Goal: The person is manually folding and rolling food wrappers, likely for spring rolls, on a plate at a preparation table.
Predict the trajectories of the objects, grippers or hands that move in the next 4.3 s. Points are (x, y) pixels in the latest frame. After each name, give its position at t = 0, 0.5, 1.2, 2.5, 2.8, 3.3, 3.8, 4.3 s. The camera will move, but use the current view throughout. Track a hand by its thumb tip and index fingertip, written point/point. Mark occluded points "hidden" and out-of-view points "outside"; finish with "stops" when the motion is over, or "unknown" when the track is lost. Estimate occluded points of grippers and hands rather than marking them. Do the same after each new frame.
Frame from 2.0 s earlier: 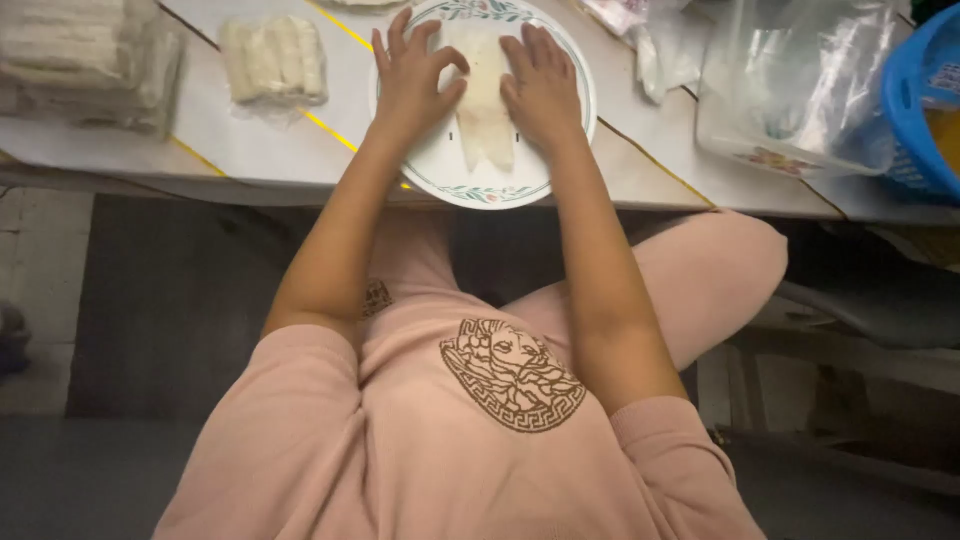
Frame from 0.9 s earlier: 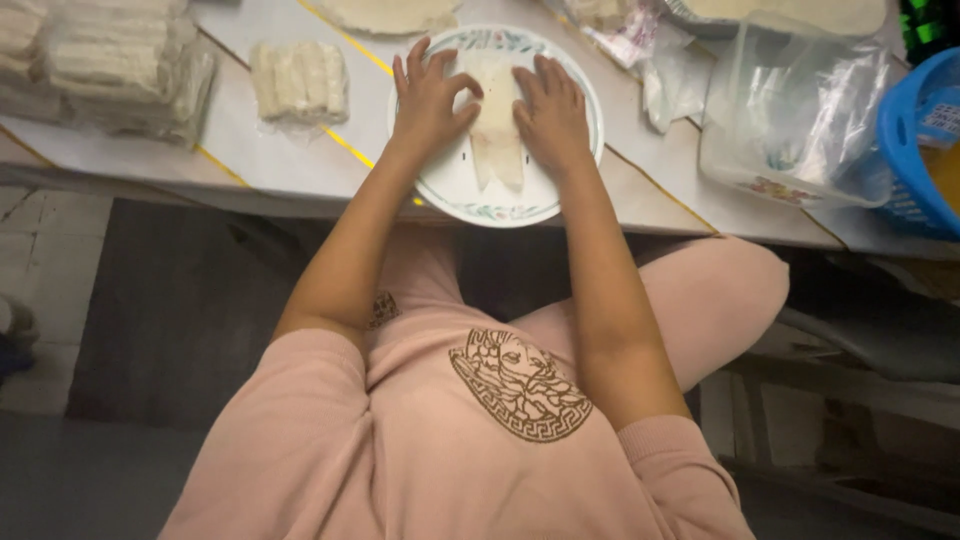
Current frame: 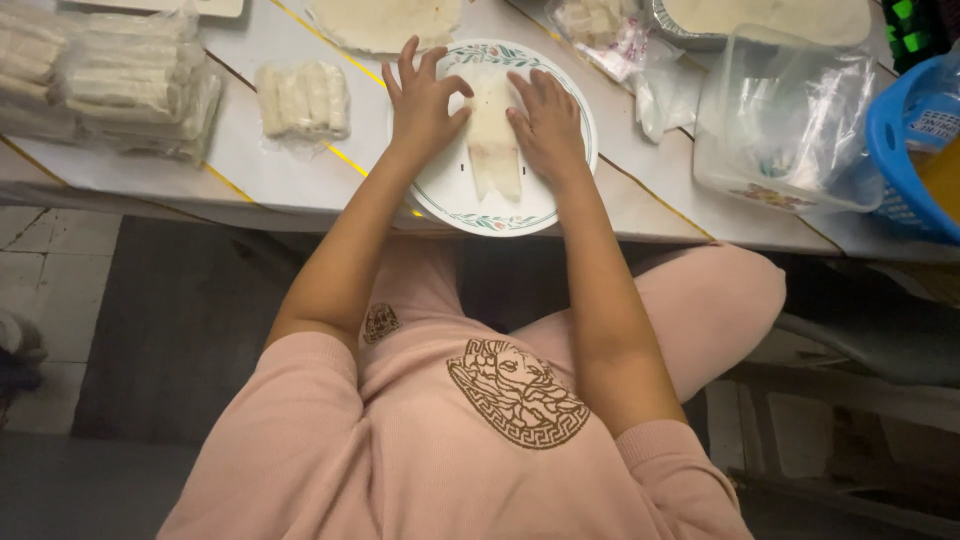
left hand: (467, 109)/(466, 101) (465, 117)/(465, 107) (464, 119)/(466, 107) (462, 120)/(463, 111) (464, 120)/(464, 106) outside/(304, 39) (482, 124)/(487, 100) (483, 134)/(482, 118)
right hand: (513, 109)/(512, 74) (508, 112)/(509, 84) (508, 112)/(507, 83) (508, 116)/(512, 81) (506, 114)/(507, 94) (508, 114)/(507, 92) (509, 115)/(509, 92) (509, 110)/(510, 81)

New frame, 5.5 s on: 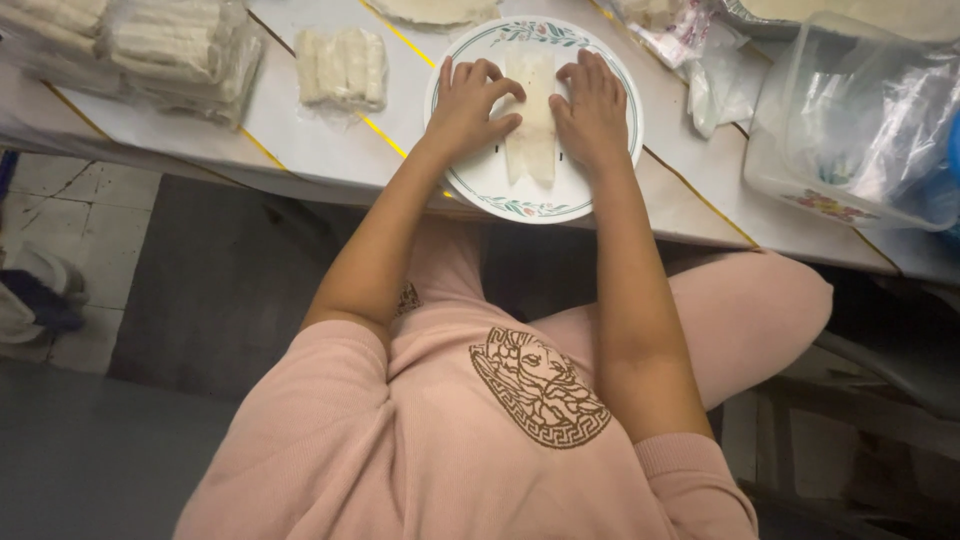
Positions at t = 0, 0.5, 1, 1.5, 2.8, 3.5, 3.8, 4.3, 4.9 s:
left hand: (516, 119)/(520, 102) (517, 120)/(521, 102) (518, 124)/(521, 104) (519, 121)/(523, 102) (517, 121)/(522, 102) (517, 121)/(524, 103) (517, 120)/(520, 91) (508, 85)/(505, 80) (500, 89)/(512, 83)
right hand: (559, 98)/(561, 80) (556, 100)/(559, 80) (558, 103)/(565, 78) (557, 100)/(564, 79) (566, 102)/(555, 78) (563, 102)/(565, 56) (563, 95)/(564, 55) (559, 92)/(552, 72) (567, 93)/(550, 77)

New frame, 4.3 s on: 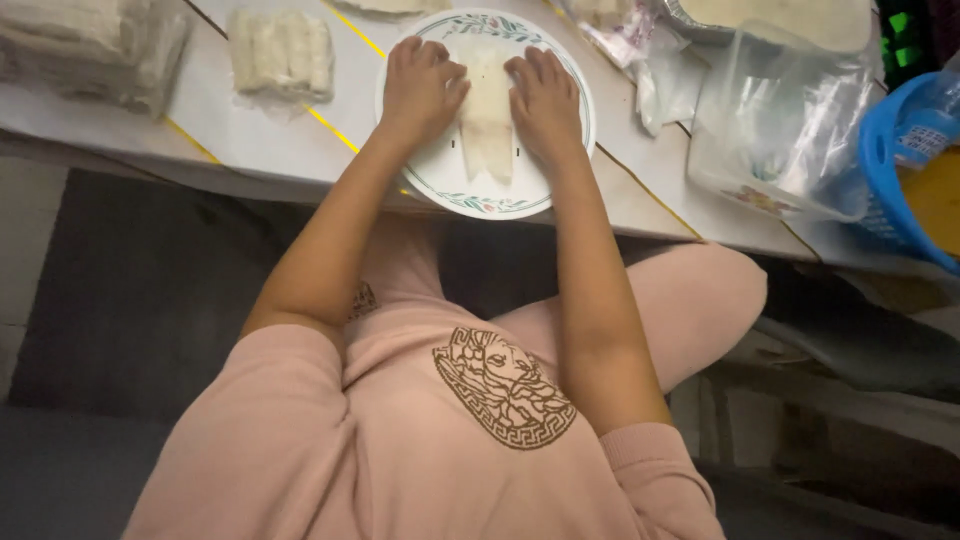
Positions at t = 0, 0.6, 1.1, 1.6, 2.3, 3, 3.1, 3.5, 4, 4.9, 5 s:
white spring roll wrapper with filling: (486, 112) (486, 112) (486, 112) (494, 114) (497, 107) (498, 105) stops
left hand: (465, 80)/(461, 76) (456, 84)/(468, 79) (451, 90)/(461, 78) (464, 153)/(479, 151) (487, 124)/(485, 127) (481, 117)/(488, 115) (475, 133)/(494, 121) (477, 144)/(495, 140) (493, 137)/(498, 118) (491, 122)/(494, 120) (494, 122)/(494, 109)
right hand: (516, 90)/(508, 70) (524, 91)/(507, 74) (526, 91)/(516, 68) (508, 106)/(498, 105) (511, 127)/(501, 127) (532, 171)/(511, 138) (527, 165)/(512, 144) (527, 163)/(509, 141) (522, 132)/(527, 130) (518, 121)/(533, 133) (518, 120)/(545, 133)

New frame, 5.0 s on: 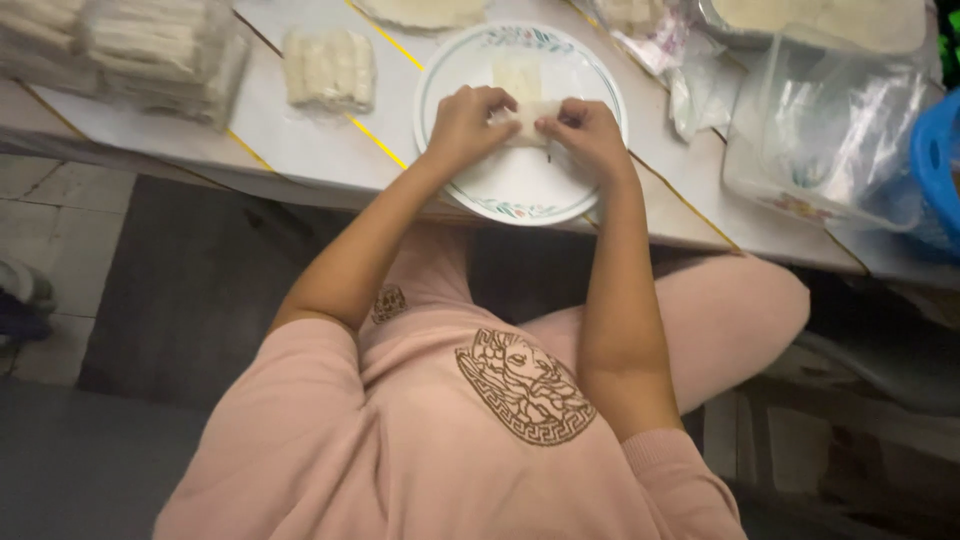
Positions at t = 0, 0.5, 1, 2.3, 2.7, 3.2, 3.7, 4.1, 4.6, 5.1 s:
left hand: (515, 126)/(515, 113) (507, 130)/(494, 127) (504, 132)/(494, 117) (520, 137)/(512, 135) (524, 134)/(508, 137) (497, 115)/(504, 106) (505, 140)/(502, 130) (503, 137)/(503, 129) (507, 130)/(505, 125) (505, 129)/(503, 125)
right hand: (539, 123)/(565, 135) (536, 119)/(550, 129) (534, 121)/(548, 117) (542, 124)/(551, 106) (545, 107)/(555, 105) (537, 133)/(540, 130) (535, 122)/(535, 108) (524, 143)/(519, 133) (512, 137)/(515, 125) (518, 144)/(519, 122)

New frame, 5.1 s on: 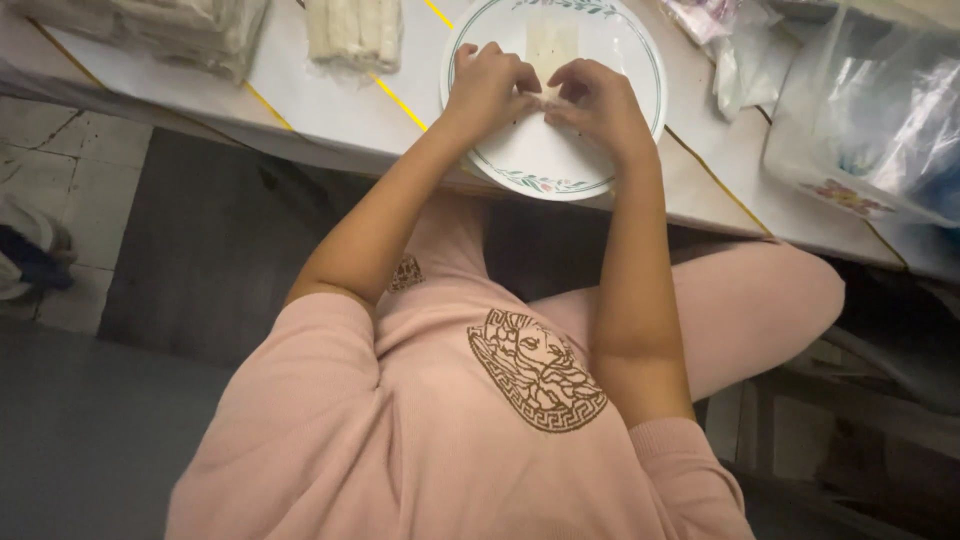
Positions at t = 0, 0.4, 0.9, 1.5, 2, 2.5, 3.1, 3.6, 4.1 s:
right hand: (549, 116)/(553, 93) (546, 105)/(550, 96) (544, 100)/(551, 93) (548, 107)/(552, 99) (537, 100)/(546, 92) (542, 104)/(548, 92) (541, 103)/(549, 91) (537, 96)/(544, 91) (540, 94)/(550, 93)

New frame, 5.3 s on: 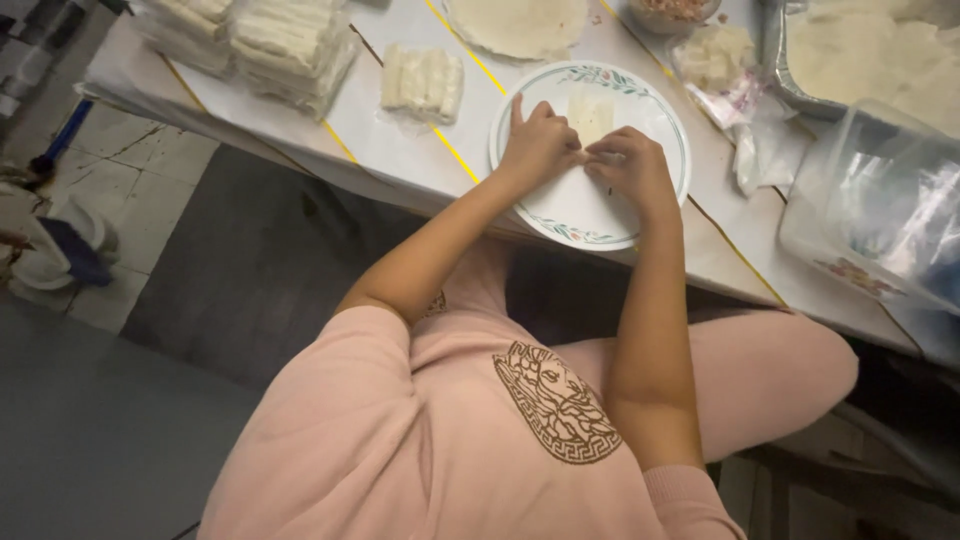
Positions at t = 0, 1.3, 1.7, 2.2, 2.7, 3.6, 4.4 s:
left hand: (587, 163)/(574, 151) (579, 144)/(576, 147) (582, 150)/(579, 143) (578, 155)/(577, 145) (591, 152)/(577, 146) (596, 159)/(582, 128) (595, 159)/(574, 155)

